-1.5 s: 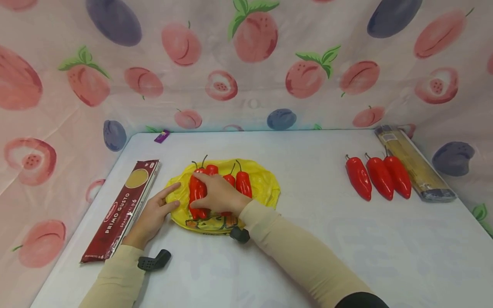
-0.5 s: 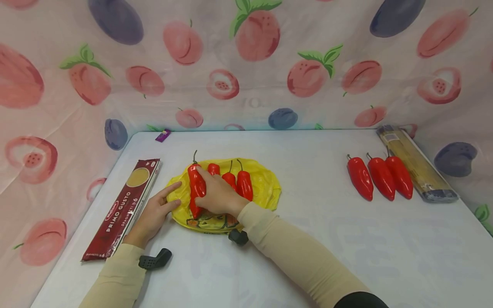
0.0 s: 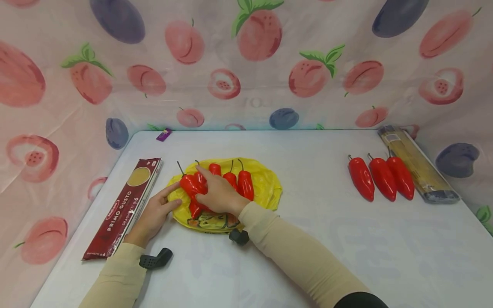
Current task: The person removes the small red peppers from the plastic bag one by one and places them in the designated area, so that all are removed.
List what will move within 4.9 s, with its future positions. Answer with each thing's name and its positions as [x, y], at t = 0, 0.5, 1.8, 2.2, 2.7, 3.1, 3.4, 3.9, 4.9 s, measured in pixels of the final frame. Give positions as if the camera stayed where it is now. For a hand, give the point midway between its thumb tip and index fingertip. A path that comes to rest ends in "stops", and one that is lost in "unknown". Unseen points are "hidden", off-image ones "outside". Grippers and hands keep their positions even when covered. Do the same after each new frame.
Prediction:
red pepper: [193, 189] [201, 184] [270, 170] [295, 171] [317, 174] [326, 178] [330, 180] stops
right hand: [198, 180] [199, 179] [266, 164] [291, 164] [314, 169] [322, 172] [326, 173] [328, 174] [331, 174]

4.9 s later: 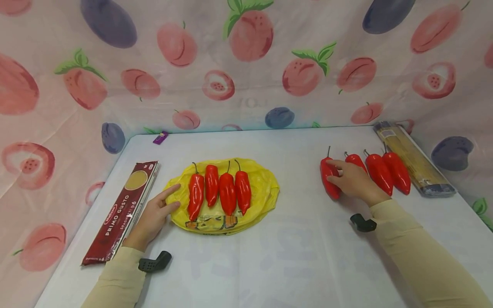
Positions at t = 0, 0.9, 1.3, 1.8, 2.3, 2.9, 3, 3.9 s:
red pepper: [356, 163] [356, 163] [356, 163] [354, 173] [354, 176] [346, 177] stops
right hand: [328, 172] [321, 173] [328, 168] [347, 163] [354, 166] [349, 169] [349, 169] [352, 168]

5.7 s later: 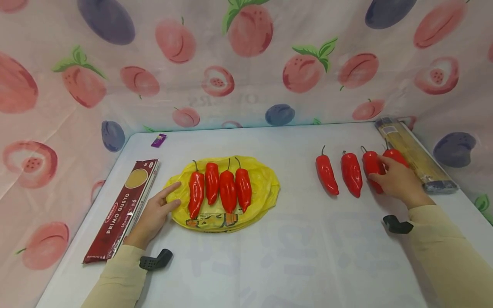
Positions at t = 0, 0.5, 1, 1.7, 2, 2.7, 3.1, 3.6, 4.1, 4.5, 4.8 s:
red pepper: [243, 189] [243, 189] [243, 189] [243, 189] [243, 189] [243, 189] [244, 189] [245, 190] [245, 190] [246, 185] [252, 175]
right hand: [376, 168] [374, 163] [352, 164] [292, 179] [271, 183] [244, 190] [241, 192] [241, 192] [242, 194] [242, 186] [247, 175]

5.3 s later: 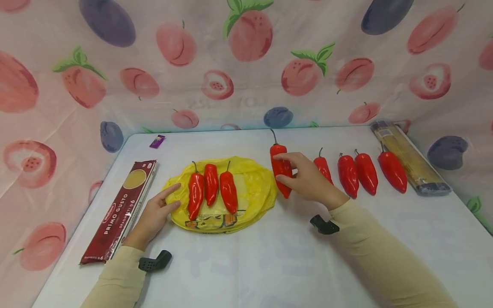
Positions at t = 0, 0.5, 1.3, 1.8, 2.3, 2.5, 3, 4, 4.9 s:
red pepper: [281, 170] [322, 172] [383, 182] [399, 190] [400, 197] [400, 198] [398, 197] stops
right hand: [277, 169] [318, 170] [376, 177] [396, 184] [399, 191] [401, 194] [398, 193] [397, 192] [366, 183]

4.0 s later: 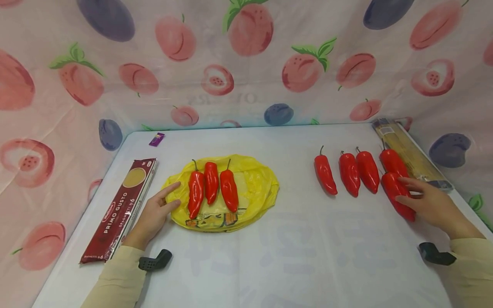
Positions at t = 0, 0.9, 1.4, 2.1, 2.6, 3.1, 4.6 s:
right hand: [399, 190] [368, 182] [307, 188] [255, 188] [235, 187] [227, 186] [232, 191]

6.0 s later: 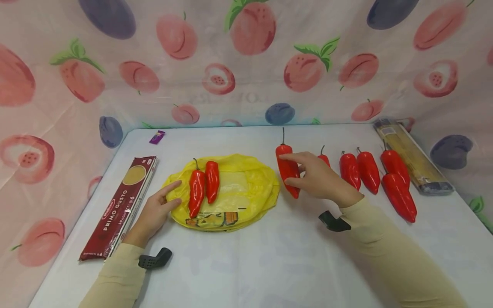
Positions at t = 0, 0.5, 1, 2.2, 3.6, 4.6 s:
red pepper: [288, 170] [330, 180] [348, 187] [377, 199] [376, 203] [377, 203]
right hand: [284, 170] [326, 180] [347, 185] [378, 197] [378, 200] [373, 181]

